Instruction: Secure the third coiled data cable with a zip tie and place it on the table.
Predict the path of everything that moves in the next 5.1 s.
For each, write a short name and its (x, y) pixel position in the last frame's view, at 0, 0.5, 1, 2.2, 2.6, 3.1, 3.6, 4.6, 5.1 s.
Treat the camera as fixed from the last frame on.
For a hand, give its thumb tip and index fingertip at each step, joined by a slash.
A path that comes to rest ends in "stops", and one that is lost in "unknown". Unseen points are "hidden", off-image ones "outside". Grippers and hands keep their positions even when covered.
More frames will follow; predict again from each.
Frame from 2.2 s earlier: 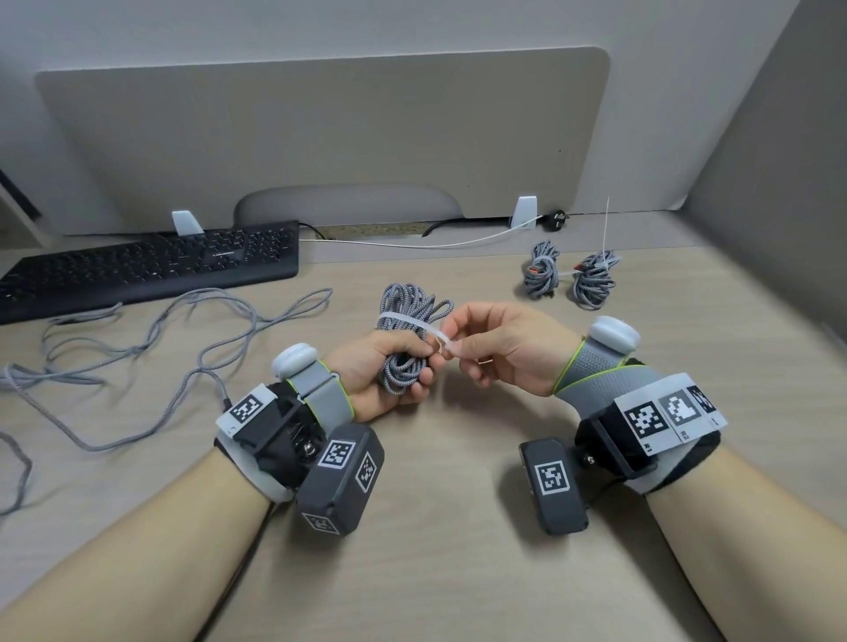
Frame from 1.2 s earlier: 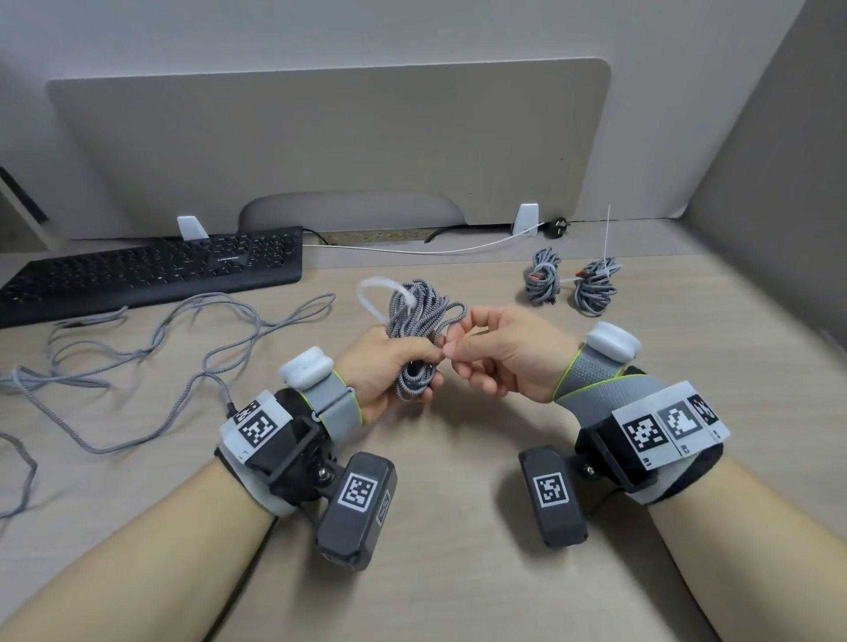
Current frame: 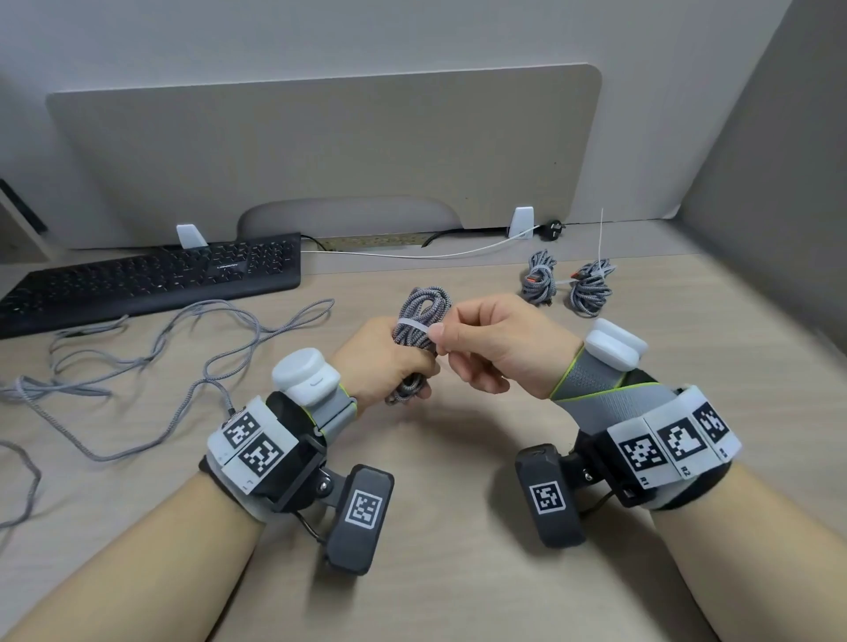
coiled gray braided cable: (418, 338) (397, 328) (401, 336) (409, 339) (409, 340) (417, 335) (413, 337) (412, 290) (449, 278)
white zip tie: (414, 324) (408, 328) (410, 330) (416, 328) (416, 328) (418, 327) (424, 327) (443, 310) (479, 288)
left hand: (441, 368)/(432, 358) (418, 344)/(424, 348) (419, 351)/(432, 347) (429, 354)/(436, 352) (429, 353)/(437, 351) (442, 354)/(451, 352) (445, 338)/(440, 343) (424, 302)/(413, 305) (454, 288)/(448, 285)
right hand: (433, 330)/(451, 353) (445, 340)/(451, 349) (444, 342)/(444, 346) (451, 340)/(449, 343) (452, 339)/(446, 341) (450, 343)/(464, 354) (460, 333)/(474, 353) (474, 323)/(492, 334) (514, 281)/(521, 312)

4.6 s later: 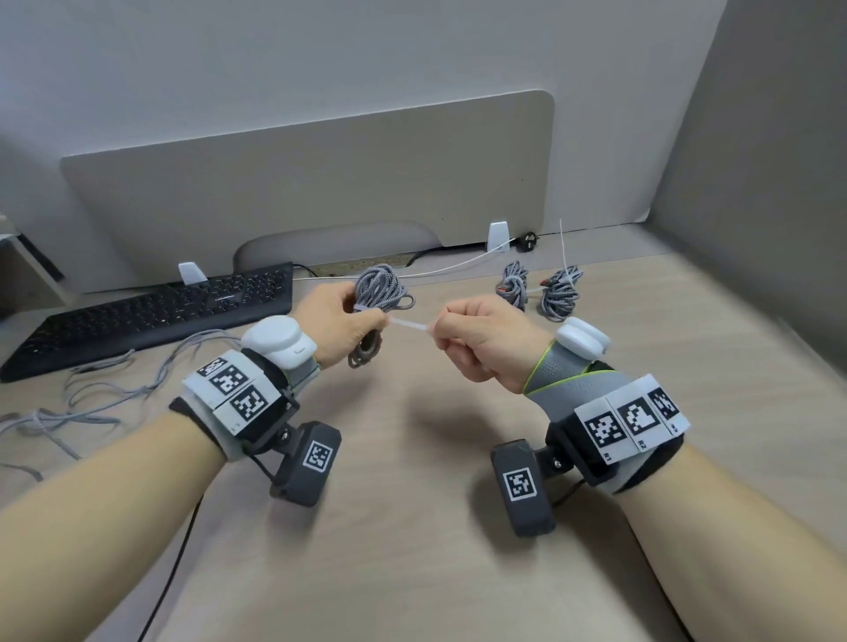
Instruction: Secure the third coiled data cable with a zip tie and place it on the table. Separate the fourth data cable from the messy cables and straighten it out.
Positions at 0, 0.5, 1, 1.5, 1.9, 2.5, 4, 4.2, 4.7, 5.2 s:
coiled gray braided cable: (375, 307) (417, 293) (462, 292) (428, 290) stops
white zip tie: (408, 323) (445, 301) (451, 273) (456, 246) stops
long gray braided cable: (106, 390) (106, 390) (106, 390) (106, 390) (141, 394) (101, 404) (167, 330) (159, 378) (205, 409) (213, 406)
left hand: (391, 317)/(383, 321) (426, 302)/(419, 301) (471, 281)/(457, 294) (286, 335)/(289, 331) (191, 414)/(213, 379) (236, 383)/(230, 362) (261, 260)/(259, 275) (220, 254)/(200, 272) (319, 318)/(274, 330) (343, 348)/(319, 373)
right hand: (437, 333)/(450, 342) (474, 292)/(482, 321) (481, 296)/(493, 323) (361, 330)/(376, 350) (265, 387)/(279, 394) (251, 398)/(261, 405) (329, 340)/(328, 343) (355, 357)/(351, 360) (346, 335)/(346, 341) (333, 323)/(332, 329)

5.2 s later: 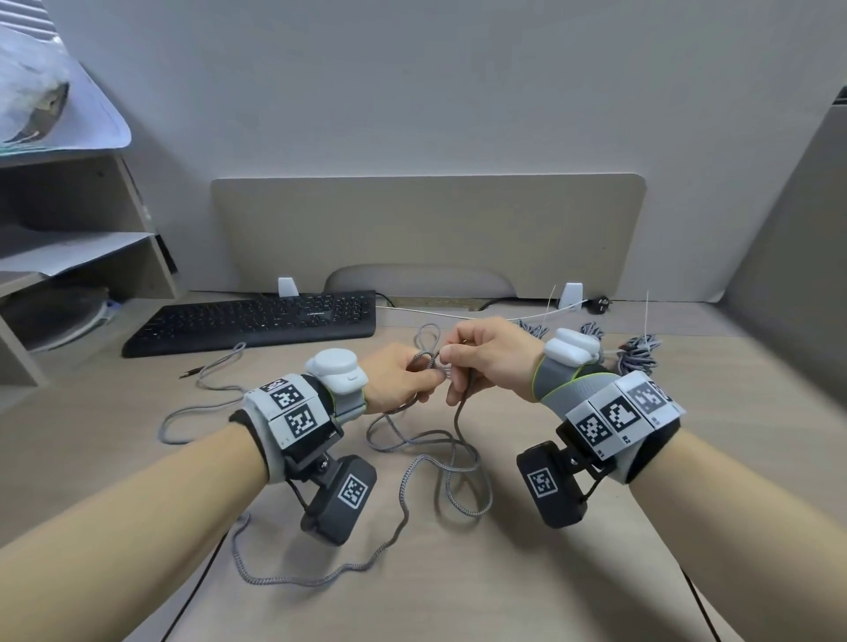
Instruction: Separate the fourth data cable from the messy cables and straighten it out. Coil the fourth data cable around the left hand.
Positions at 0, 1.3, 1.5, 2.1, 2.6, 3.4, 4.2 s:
long gray braided cable: (430, 404) (420, 373) (413, 368) (409, 372) (414, 365) (427, 336) (426, 330)
left hand: (448, 376)/(426, 395) (453, 325)/(425, 331) (407, 276)/(393, 302) (396, 308)/(373, 340) (440, 368)/(426, 385) (444, 282)/(442, 310) (418, 265)/(410, 299)
right hand: (444, 353)/(444, 358) (442, 377)/(437, 388) (455, 390)/(451, 402) (447, 365)/(460, 390) (456, 340)/(468, 358) (469, 346)/(467, 362) (479, 335)/(485, 352)

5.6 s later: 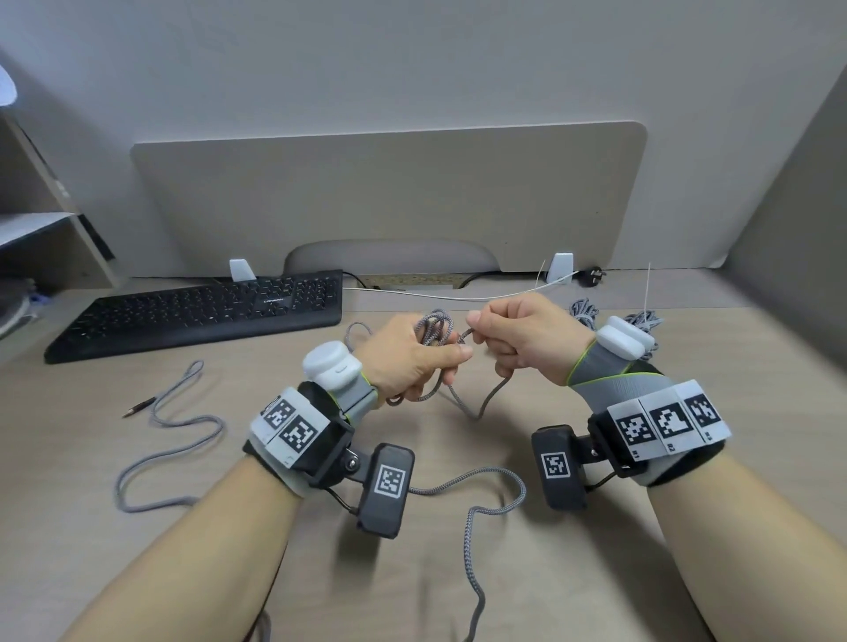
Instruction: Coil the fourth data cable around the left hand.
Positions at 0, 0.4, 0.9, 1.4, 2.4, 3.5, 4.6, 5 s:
long gray braided cable: (431, 344) (376, 324) (409, 335) (374, 327) (430, 345) (411, 337) (391, 327) (420, 340)
left hand: (466, 346)/(451, 348) (396, 282)/(384, 296) (436, 284)/(443, 304) (394, 257)/(379, 289) (464, 351)/(461, 352) (437, 275)/(423, 311) (433, 303)/(424, 306) (466, 335)/(448, 350)
right hand: (467, 315)/(479, 340) (482, 302)/(480, 332) (447, 340)/(459, 367) (453, 333)/(466, 358) (469, 328)/(479, 342) (467, 311)/(470, 338) (468, 326)/(480, 349) (460, 320)/(474, 343)

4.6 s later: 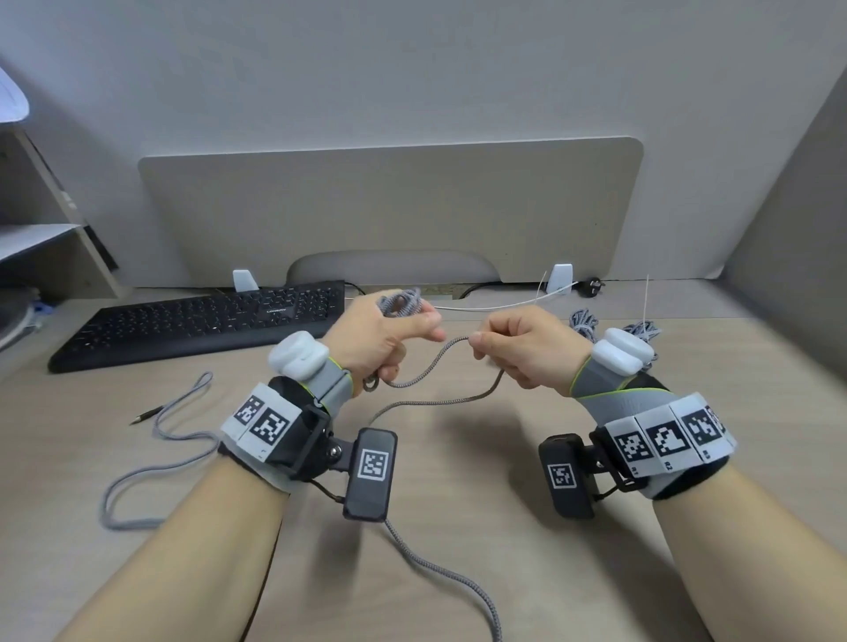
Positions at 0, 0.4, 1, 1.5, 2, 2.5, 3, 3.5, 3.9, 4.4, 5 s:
long gray braided cable: (394, 338) (423, 351) (376, 328) (339, 315) (405, 348) (363, 325) (401, 339) (436, 368) (378, 334) (407, 347) (362, 324)
left hand: (436, 314)/(428, 317) (469, 346)/(451, 360) (396, 282)/(385, 307) (365, 265)/(339, 292) (428, 305)/(429, 320) (392, 279)/(366, 298) (459, 331)/(425, 336) (466, 370)/(461, 357) (402, 322)/(391, 315) (443, 290)/(429, 326) (381, 284)/(372, 296)
right hand: (470, 336)/(483, 359) (463, 330)/(477, 353) (483, 327)/(486, 349) (486, 317)/(482, 344) (462, 334)/(440, 343) (458, 356)/(454, 381) (473, 342)/(478, 367) (472, 326)/(478, 351) (478, 324)/(474, 349) (460, 335)/(452, 354) (446, 349)/(442, 370)

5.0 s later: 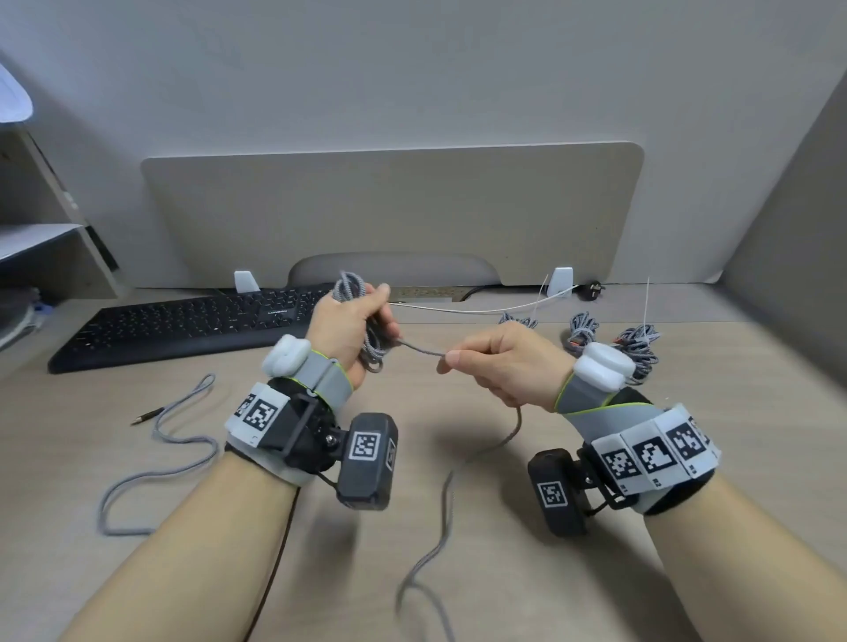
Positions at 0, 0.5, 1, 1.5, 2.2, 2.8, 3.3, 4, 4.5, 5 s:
long gray braided cable: (365, 326) (380, 328) (430, 357) (376, 329) (411, 348) (383, 329) (342, 308) (435, 368) (395, 344) (424, 372)
left hand: (384, 286)/(375, 297) (421, 303)/(406, 316) (468, 358)/(455, 348) (407, 303)/(384, 314) (447, 301)/(438, 326) (401, 284)/(396, 309) (366, 258)/(344, 289) (469, 371)/(460, 360) (431, 310)/(407, 325) (458, 304)/(448, 347)
right hand: (448, 351)/(445, 372) (473, 341)/(477, 365) (465, 330)/(470, 355) (482, 318)/(478, 345) (487, 309)/(484, 335) (439, 348)/(446, 380) (473, 347)/(483, 374) (477, 334)/(480, 352) (489, 331)/(481, 347) (439, 367)/(438, 384)

